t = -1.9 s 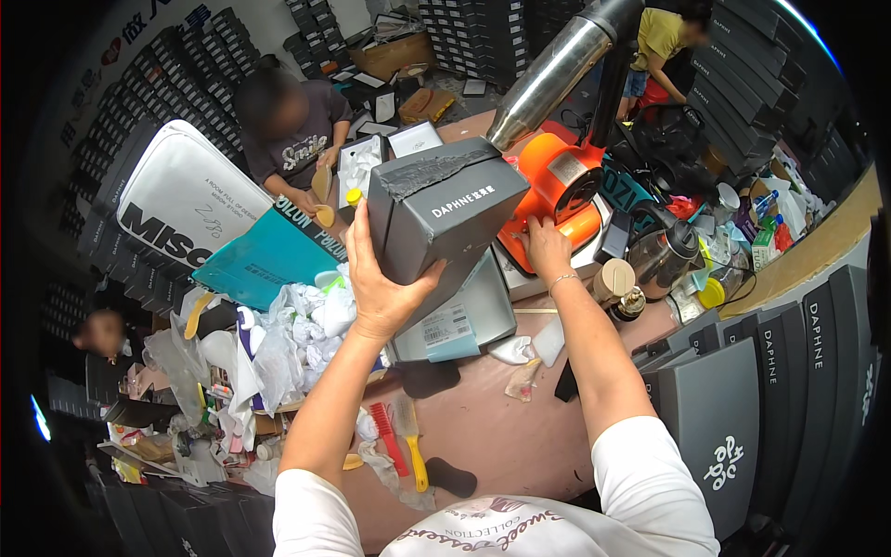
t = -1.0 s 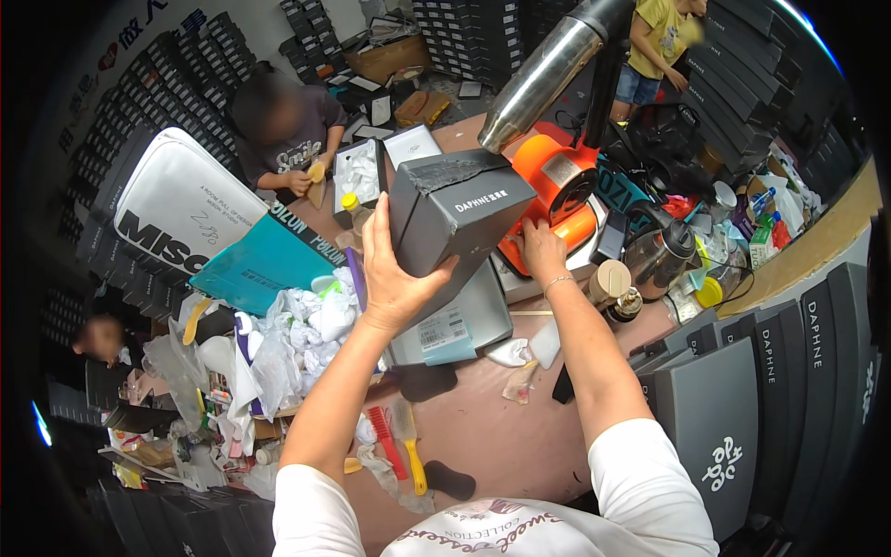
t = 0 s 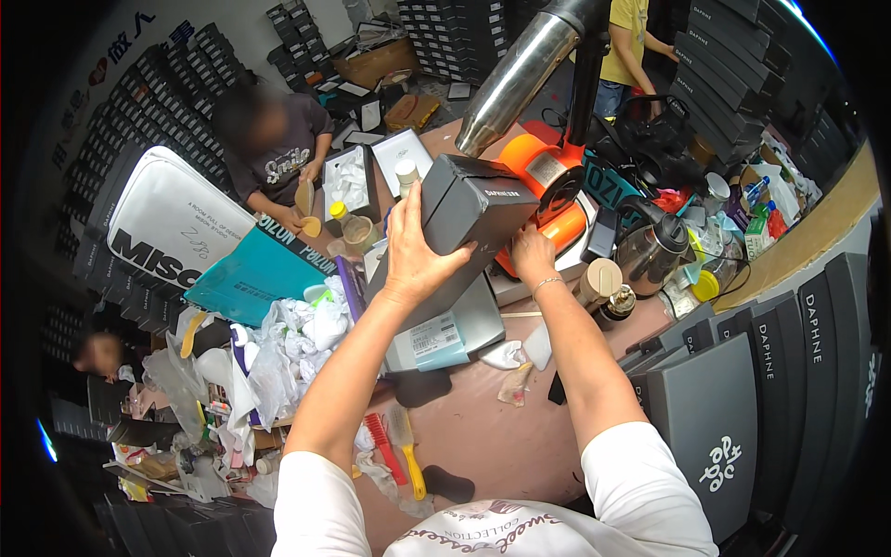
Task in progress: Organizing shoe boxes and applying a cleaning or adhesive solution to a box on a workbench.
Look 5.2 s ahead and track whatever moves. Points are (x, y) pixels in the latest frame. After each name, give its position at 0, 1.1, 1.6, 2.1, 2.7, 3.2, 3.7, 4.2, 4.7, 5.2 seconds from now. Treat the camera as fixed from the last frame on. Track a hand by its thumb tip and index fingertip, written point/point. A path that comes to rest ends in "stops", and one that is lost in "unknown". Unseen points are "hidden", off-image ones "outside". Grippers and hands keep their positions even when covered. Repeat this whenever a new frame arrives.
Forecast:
dark gray Daphne shoe box with taped edge: (468, 220) (421, 232) (323, 433) (337, 536) outside stops
left hand: (467, 251)/(414, 180) (414, 279)/(341, 208) (336, 499)/(241, 461) outside/(285, 547) outside outside outside outside outside outside
right hand: (509, 239)/(516, 234) (503, 236)/(512, 225) (507, 249)/(510, 226) (367, 520)/(354, 490) outside outside outside outside outside outside/(334, 555)

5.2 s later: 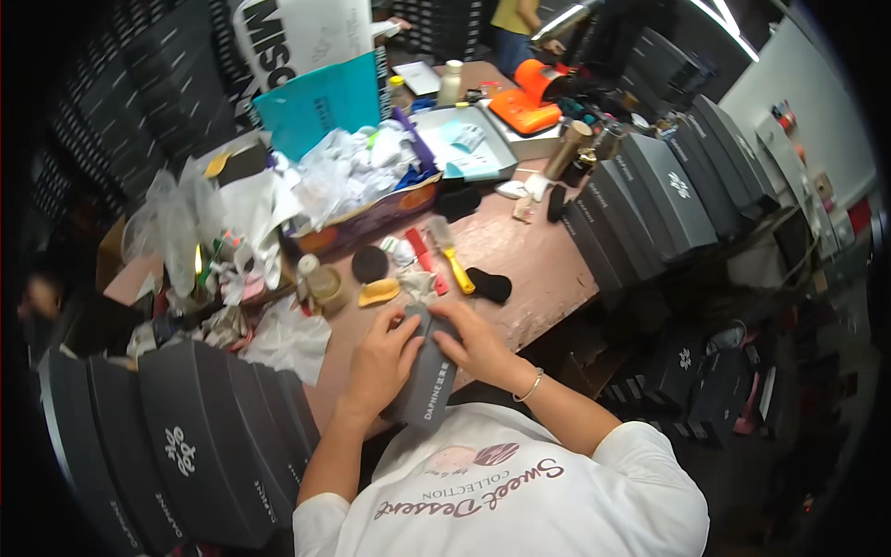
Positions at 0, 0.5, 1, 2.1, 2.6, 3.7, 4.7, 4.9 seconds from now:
left hand: (419, 342)/(417, 319) (420, 342)/(421, 333) (426, 347)/(425, 334) (427, 334)/(425, 327) (425, 341)/(426, 318) (428, 340)/(428, 326) (434, 354)/(428, 338) (432, 349)/(424, 333)

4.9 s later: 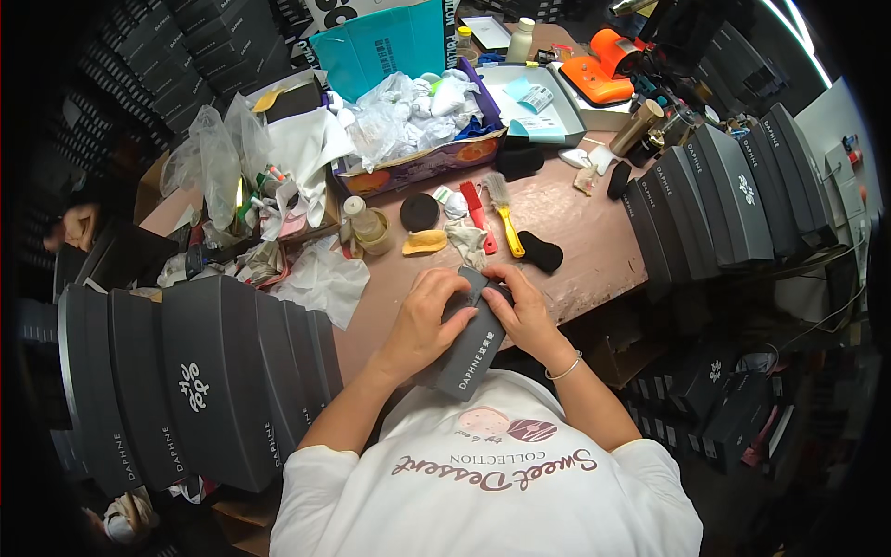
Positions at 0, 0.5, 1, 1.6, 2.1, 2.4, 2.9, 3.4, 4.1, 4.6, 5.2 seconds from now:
left hand: (471, 312)/(466, 294) (464, 301)/(466, 293) (465, 302)/(461, 296) (469, 333)/(466, 299) (471, 378)/(442, 316) (475, 381)/(450, 320) (470, 368)/(445, 306) (472, 370)/(448, 313) (472, 368)/(449, 312) (474, 346)/(470, 310) (475, 316)/(474, 307)
right hand: (487, 294)/(488, 273) (485, 294)/(486, 272) (488, 299)/(490, 273) (477, 306)/(477, 296) (480, 311)/(480, 300) (489, 327)/(488, 319) (489, 312)/(486, 286) (484, 315)/(486, 311) (490, 310)/(486, 305) (492, 319)/(494, 309) (507, 308)/(495, 275)

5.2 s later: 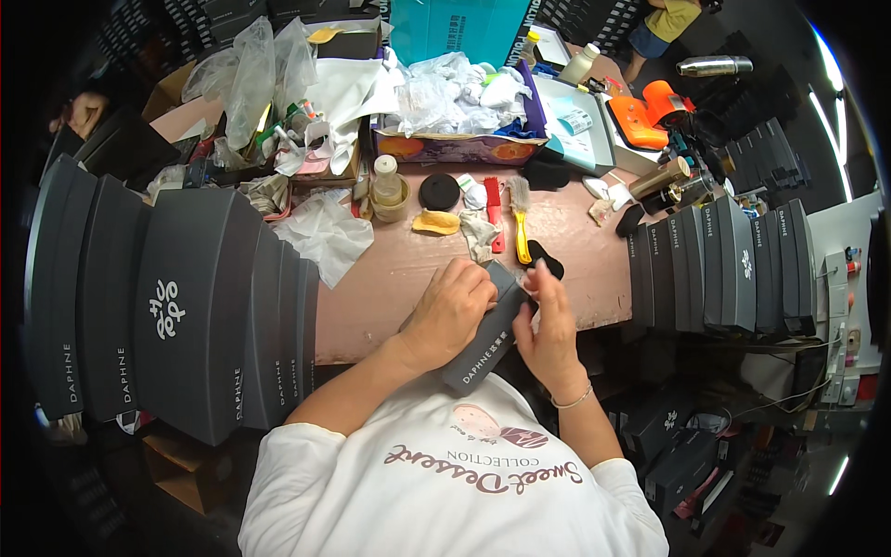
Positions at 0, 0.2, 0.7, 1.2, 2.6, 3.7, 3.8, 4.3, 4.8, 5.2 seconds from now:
dark gray Daphne shoe box with taped edge: (473, 327) (478, 339) (483, 335) (471, 335) (475, 313) (458, 312) (460, 313) (463, 283) (651, 121) (647, 88)
left hand: (489, 306)/(491, 297) (489, 314)/(492, 305) (481, 319)/(486, 314) (473, 321)/(479, 315) (475, 315)/(468, 290) (405, 352)/(383, 287) (434, 390)/(381, 301) (461, 349)/(380, 302) (625, 167)/(623, 71) (629, 105)/(629, 44)
right hand: (522, 306)/(524, 271) (508, 294)/(507, 255) (501, 288)/(500, 254) (504, 296)/(499, 259) (503, 322)/(475, 301) (508, 327)/(519, 259) (501, 330)/(511, 256) (489, 284)/(502, 219) (647, 145)/(641, 138) (613, 122)/(623, 121)

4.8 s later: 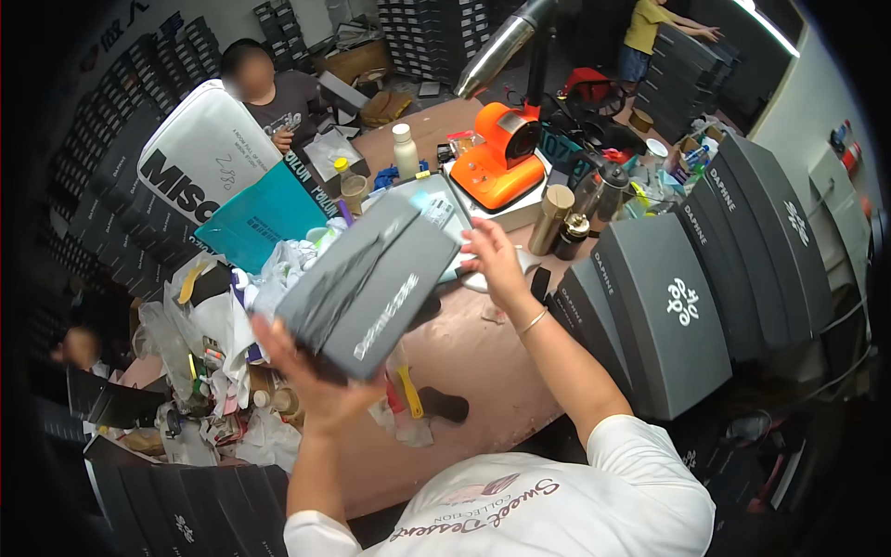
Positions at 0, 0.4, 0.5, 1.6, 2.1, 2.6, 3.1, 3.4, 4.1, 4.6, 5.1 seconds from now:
dark gray Daphne shoe box with taped edge: (369, 285) (425, 169) (417, 167) (440, 179) (436, 151) (435, 141) stops
left hand: (370, 364)/(254, 316) (413, 212)/(359, 149) (413, 208)/(360, 147) (439, 211)/(395, 153) (436, 185)/(389, 124) (436, 172)/(390, 108) (434, 165)/(382, 107) (434, 163)/(382, 106) (441, 163)/(392, 103) (436, 163)/(390, 106) (433, 166)/(389, 105)
right hand: (469, 236)/(467, 222) (469, 191)/(480, 181) (470, 191)/(480, 182) (480, 185)/(486, 177) stops

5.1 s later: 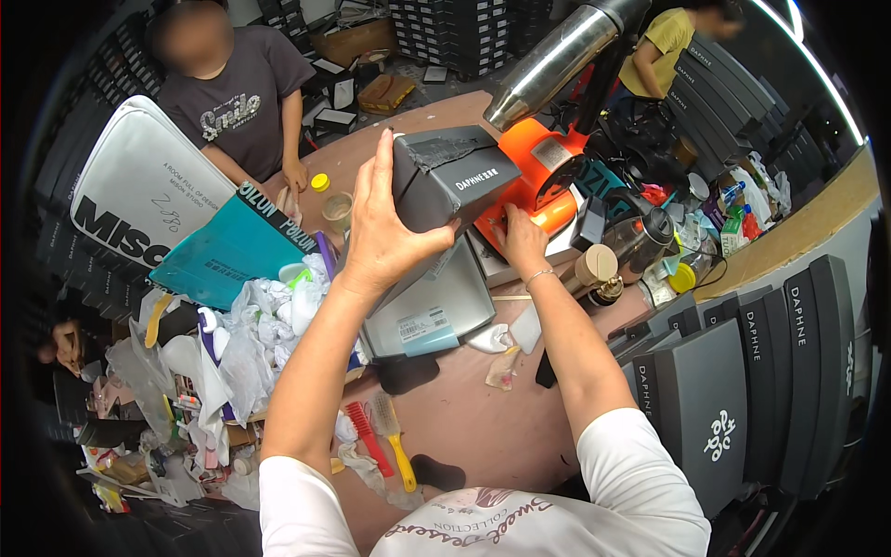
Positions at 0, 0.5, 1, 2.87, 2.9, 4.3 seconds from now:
dark gray Daphne shoe box with taped edge: (448, 184) (447, 181) (451, 181) (468, 180) (468, 180) (456, 182)
left hand: (446, 226)/(384, 127) (446, 224)/(380, 123) (448, 220)/(387, 121) (480, 205)/(439, 118) (480, 204)/(438, 117) (456, 219)/(400, 120)

